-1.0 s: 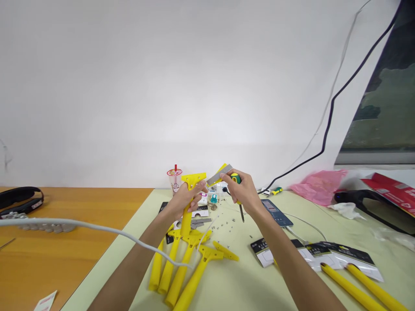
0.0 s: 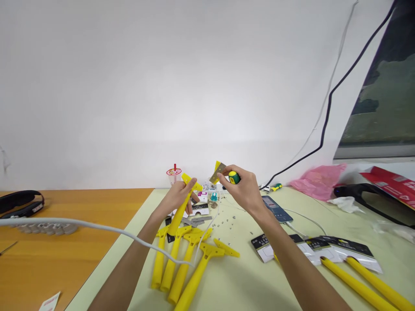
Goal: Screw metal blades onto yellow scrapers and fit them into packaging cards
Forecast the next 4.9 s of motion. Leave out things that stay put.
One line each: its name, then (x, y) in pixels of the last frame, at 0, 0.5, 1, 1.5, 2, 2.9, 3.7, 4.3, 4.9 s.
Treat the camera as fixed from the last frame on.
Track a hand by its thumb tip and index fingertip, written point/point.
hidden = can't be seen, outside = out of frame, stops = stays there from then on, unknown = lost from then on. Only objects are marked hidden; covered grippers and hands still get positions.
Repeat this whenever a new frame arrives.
yellow plastic scraper: (183, 205) (203, 210) (198, 209) (194, 207) (191, 206) (195, 209) stops
green and yellow screwdriver: (236, 182) (221, 192) (220, 192) (226, 194) (235, 195) (241, 194) (242, 196) stops
metal blade with yellow clamp plate: (218, 173) (206, 181) (207, 183) (211, 187) (214, 192) (214, 187) (215, 189) stops
left hand: (200, 178)/(197, 200) (203, 175)/(212, 193) (209, 179)/(207, 192) (214, 186)/(208, 192) (213, 189)/(207, 194) (217, 192)/(211, 205) (217, 194)/(213, 203) (221, 200)/(217, 206) (219, 199)/(218, 200)
right hand: (220, 173)/(223, 177) (216, 184)/(211, 185) (211, 188)/(207, 184) (213, 194)/(208, 189) (221, 198)/(222, 199) (211, 197)/(224, 193) (212, 193)/(219, 193) stops

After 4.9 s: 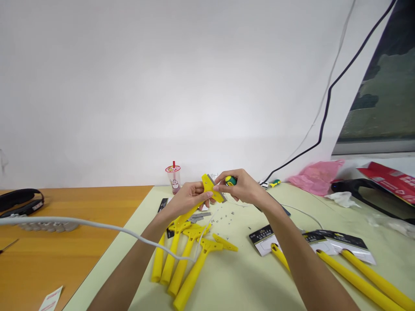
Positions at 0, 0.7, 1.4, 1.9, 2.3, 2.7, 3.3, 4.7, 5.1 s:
yellow plastic scraper: (196, 206) (198, 201) (199, 200) (200, 199) (196, 194) (193, 183) (197, 186) (206, 208) (203, 201)
green and yellow screwdriver: (242, 191) (243, 189) (245, 187) (244, 187) (248, 183) (238, 199) (233, 210) (237, 193) (236, 193)
metal blade with yellow clamp plate: (215, 187) (210, 177) (207, 175) (208, 176) (199, 170) (189, 163) (198, 166) (209, 185) (203, 177)
left hand: (217, 194)/(216, 196) (214, 183)/(214, 186) (212, 180)/(212, 181) (213, 181)/(213, 182) (205, 175)/(205, 175) (194, 169)/(196, 166) (203, 173)/(203, 171) (216, 190)/(216, 191) (209, 182)/(208, 184)
right hand: (211, 188)/(217, 187) (213, 179)/(219, 183) (215, 177)/(219, 180) (214, 178)/(218, 181) (223, 170)/(223, 172) (234, 208)/(233, 207) (228, 222)/(231, 220) (214, 190)/(220, 190) (227, 200)/(229, 198)

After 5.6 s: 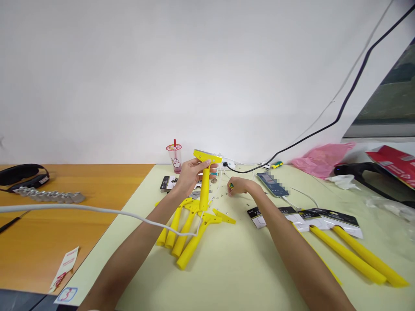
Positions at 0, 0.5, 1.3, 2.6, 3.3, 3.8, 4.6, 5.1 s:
yellow plastic scraper: (206, 178) (205, 184) (210, 195) (211, 186) (212, 183) (206, 175) (179, 204) (174, 204)
green and yellow screwdriver: (234, 185) (239, 173) (237, 174) (243, 171) (262, 161) (266, 158) (234, 182) (244, 181)
metal blade with yellow clamp plate: (207, 155) (210, 163) (222, 176) (227, 168) (229, 167) (217, 147) (186, 177) (181, 180)
left hand: (213, 160)/(212, 162) (217, 168)/(214, 170) (229, 182)/(225, 184) (219, 179)/(229, 171) (213, 178)/(228, 173) (216, 159)/(206, 155) (186, 186)/(179, 184) (177, 188)/(173, 186)
right hand: (228, 195)/(230, 192) (229, 179)/(231, 180) (214, 172)/(219, 170) (216, 161)/(225, 163) (238, 143)/(241, 151) (242, 138)/(244, 145) (228, 182)/(228, 175) (243, 182)/(240, 177)

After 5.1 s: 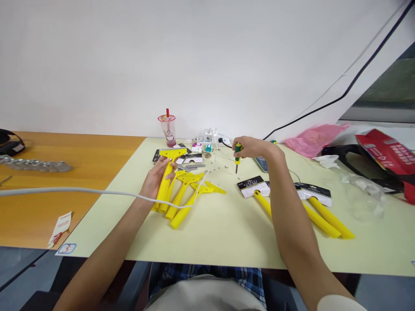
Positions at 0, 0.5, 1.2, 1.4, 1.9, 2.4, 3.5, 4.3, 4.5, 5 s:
yellow plastic scraper: (167, 175) (169, 179) (170, 179) (170, 179) (171, 181) (177, 186) stops
green and yellow screwdriver: (237, 155) (240, 157) (239, 159) (240, 159) (238, 151) (219, 140) (206, 148) (204, 149) (202, 148) (199, 151)
metal blade with yellow clamp plate: (173, 151) (177, 153) (178, 155) (178, 154) (182, 157) (190, 165) (191, 164) (191, 164) (191, 164) (187, 162)
left hand: (170, 160)/(165, 157) (175, 162)/(170, 158) (177, 163)/(173, 157) (177, 163)/(172, 158) (180, 165)/(175, 161) (186, 171)/(180, 168) (185, 171)/(181, 168) (186, 171)/(182, 167) (186, 171)/(181, 167) (184, 170)/(178, 167)
right hand: (236, 156)/(234, 151) (238, 159)/(236, 154) (238, 159)/(236, 154) (239, 160)/(237, 154) (236, 150)/(236, 146) (215, 142)/(217, 137) (204, 151)/(204, 147) (198, 152)/(204, 146) (196, 151)/(199, 145) (194, 153)/(195, 151)

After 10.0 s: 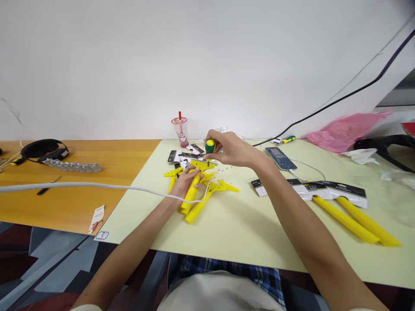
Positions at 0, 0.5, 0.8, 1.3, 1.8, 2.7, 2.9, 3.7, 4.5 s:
green and yellow screwdriver: (209, 149) (213, 143) (224, 150) (222, 156) (231, 144) (217, 141) (212, 144) (209, 146) (207, 150)
right hand: (206, 157)/(210, 148) (209, 150)/(211, 139) (224, 156)/(221, 150) (221, 160)/(218, 155) (228, 150)/(228, 142) (213, 148)/(215, 138) (208, 151)/(210, 142) (206, 153)/(207, 145) (202, 157)/(209, 147)

